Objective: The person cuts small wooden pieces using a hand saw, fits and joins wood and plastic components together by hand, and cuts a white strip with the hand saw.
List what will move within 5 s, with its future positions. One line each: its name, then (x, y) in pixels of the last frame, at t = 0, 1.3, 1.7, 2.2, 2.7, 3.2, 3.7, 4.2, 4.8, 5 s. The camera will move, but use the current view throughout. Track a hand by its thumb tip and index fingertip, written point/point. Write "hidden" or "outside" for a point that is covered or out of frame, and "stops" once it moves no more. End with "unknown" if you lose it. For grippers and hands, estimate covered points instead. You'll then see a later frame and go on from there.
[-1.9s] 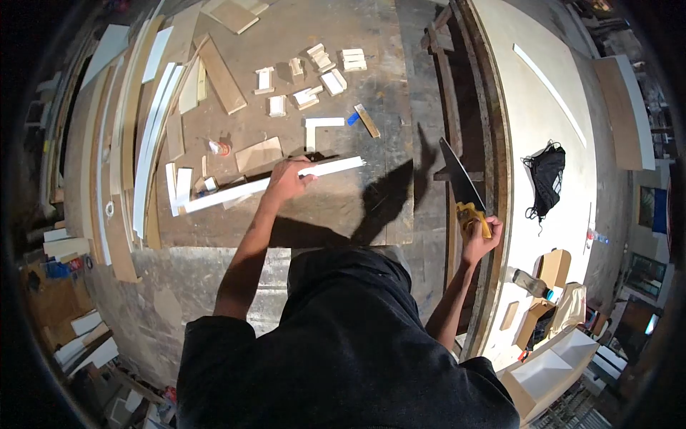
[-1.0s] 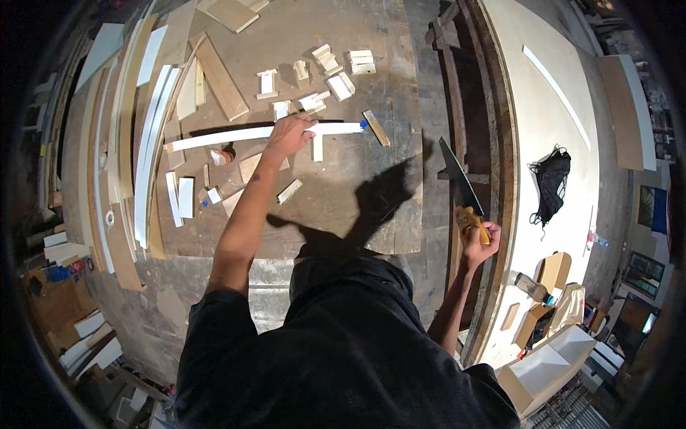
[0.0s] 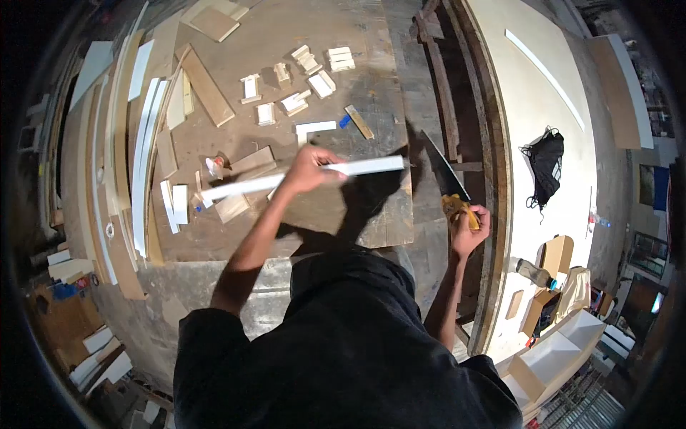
hand saw with yellow handle: (450, 184) (490, 227) (485, 232) (482, 236) (455, 213) (483, 238) (481, 246) (474, 221) (443, 193) (436, 191)
long white strip: (300, 176) (367, 223) (364, 224) (370, 227) (374, 231) (374, 231) (378, 230) (355, 219) (253, 137) (245, 135)
left hand: (342, 177)/(344, 166) (406, 221)/(405, 219) (408, 216)/(401, 211) (411, 219)/(405, 209) (454, 259)/(454, 256) (471, 275)/(463, 270) (420, 227)/(420, 208) (388, 217)/(391, 197) (299, 137)/(304, 127) (288, 137)/(295, 127)
right hand: (465, 209)/(472, 208) (501, 239)/(505, 235) (498, 252)/(502, 248) (495, 268)/(498, 260) (490, 272)/(487, 258) (459, 280)/(472, 278) (471, 271)/(475, 276) (474, 252)/(474, 251) (445, 234)/(451, 229) (438, 238)/(453, 227)

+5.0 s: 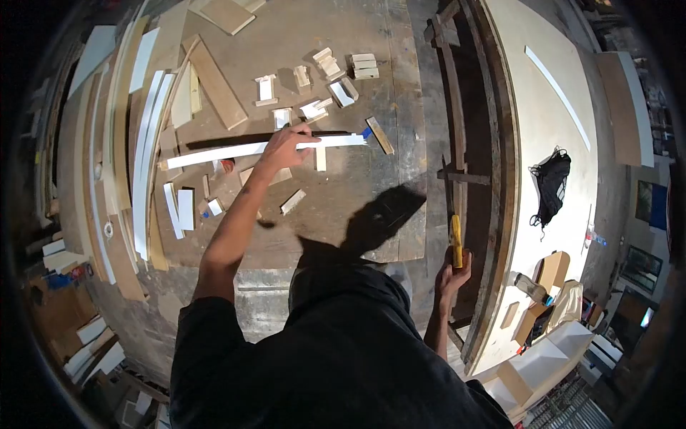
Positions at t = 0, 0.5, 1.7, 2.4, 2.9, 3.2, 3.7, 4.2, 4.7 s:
hand saw with yellow handle: (453, 214) (458, 212) (463, 225) (492, 246) (492, 241) (498, 249) (467, 255) (451, 256) (452, 256)
long white strip: (264, 147) (261, 146) (300, 176) (397, 241) (399, 245) stops
left hand: (310, 151)/(318, 141) (303, 149)/(312, 140) (350, 182)/(356, 170) (422, 245)/(426, 239) (426, 245)/(429, 241) (421, 245)/(424, 242) (425, 246)/(428, 243) (417, 244)/(414, 230) (422, 243)/(423, 238)
right hand: (452, 261)/(466, 251) (454, 256)/(462, 247) (462, 263)/(463, 262) (501, 267)/(496, 275) (491, 259)/(484, 261) (497, 261)/(491, 265) (467, 279)/(461, 279) (450, 282)/(446, 285) (451, 283)/(449, 289)

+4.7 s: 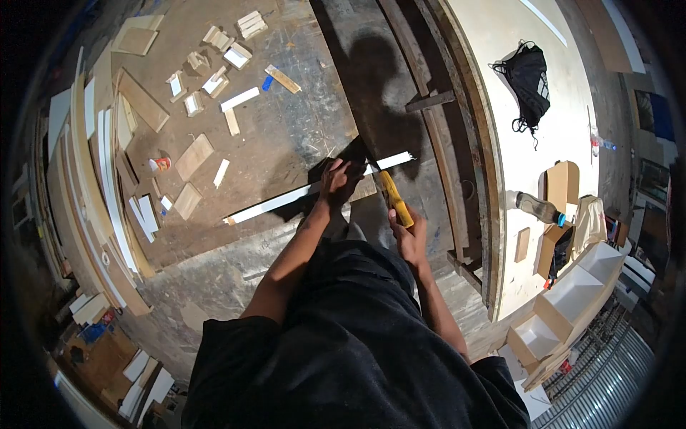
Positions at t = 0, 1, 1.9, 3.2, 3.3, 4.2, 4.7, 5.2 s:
hand saw with yellow handle: (383, 176) (383, 167) (384, 165) (384, 162) (387, 166) (394, 186) stops
long white strip: (318, 187) (324, 181) (329, 175) (326, 179) stops
left hand: (358, 174)/(359, 168) (359, 143)/(341, 127) (357, 141)/(343, 127) (355, 141)/(344, 128) stops
right hand: (389, 210)/(395, 220) (388, 205)/(391, 210) (388, 201)/(392, 213) (394, 196)/(394, 204) (396, 201)/(397, 210) (402, 223)/(403, 233) stops

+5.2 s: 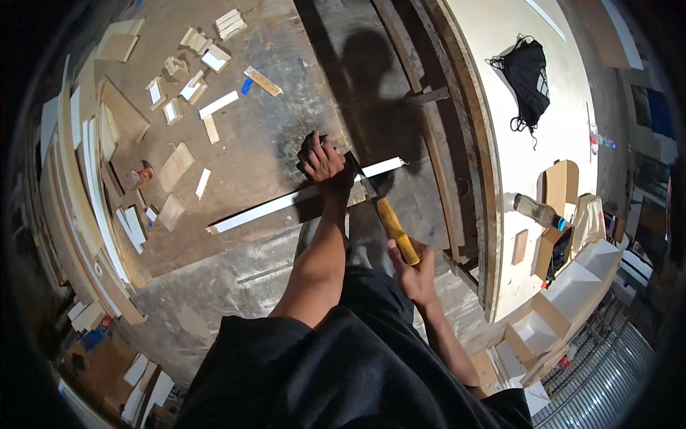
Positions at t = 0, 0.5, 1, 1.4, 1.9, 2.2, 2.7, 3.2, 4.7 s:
hand saw with yellow handle: (381, 201) (369, 186) (383, 201) (371, 183) (383, 198) (380, 197) (384, 201) (374, 187) (384, 193)
right hand: (388, 241)/(393, 254) (381, 234)/(383, 235) (389, 248)/(391, 249) (385, 229)/(388, 226) (395, 244)/(396, 249) (391, 241)/(389, 244) (394, 245)/(394, 251) (385, 241)/(390, 242) (395, 243)/(397, 246)

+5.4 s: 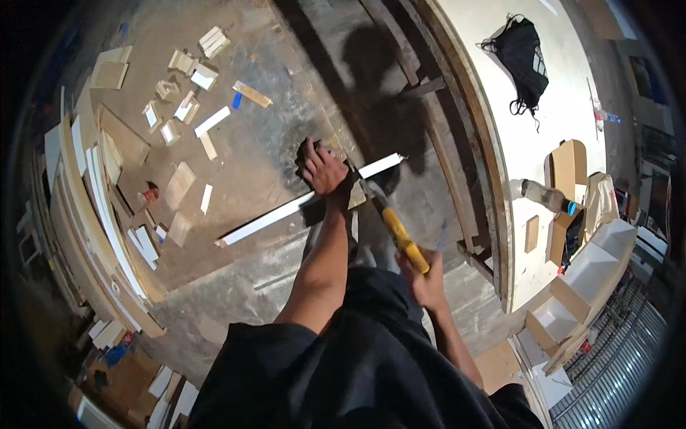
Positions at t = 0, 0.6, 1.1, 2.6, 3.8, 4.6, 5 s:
hand saw with yellow handle: (386, 210) (385, 205) (433, 196) (384, 176) (423, 192) (368, 185) (367, 186)
right hand: (396, 252)/(399, 260) (396, 250)/(399, 257) (432, 254)/(434, 262) (381, 160)/(388, 166) (426, 209)/(421, 225) (377, 220)/(385, 236) (377, 217)/(386, 235)

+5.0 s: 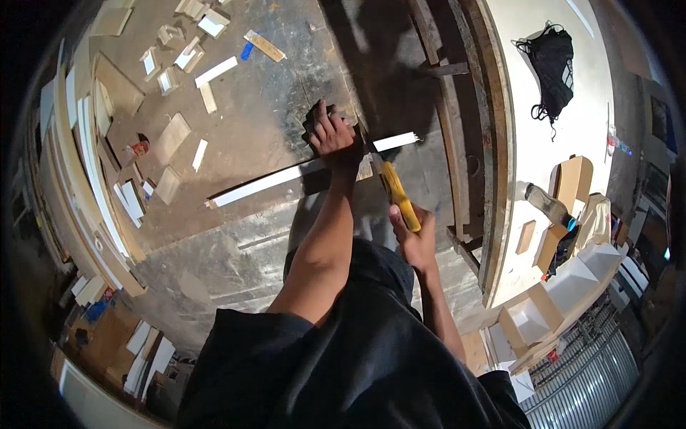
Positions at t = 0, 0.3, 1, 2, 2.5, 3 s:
hand saw with yellow handle: (385, 166) (387, 168) (389, 169) (459, 177) (393, 157) (379, 142)
right hand: (392, 202)/(397, 221) (393, 207)/(397, 226) (397, 209)/(401, 228) (444, 191)/(439, 201) (397, 137)/(395, 142) (382, 132)/(385, 136)

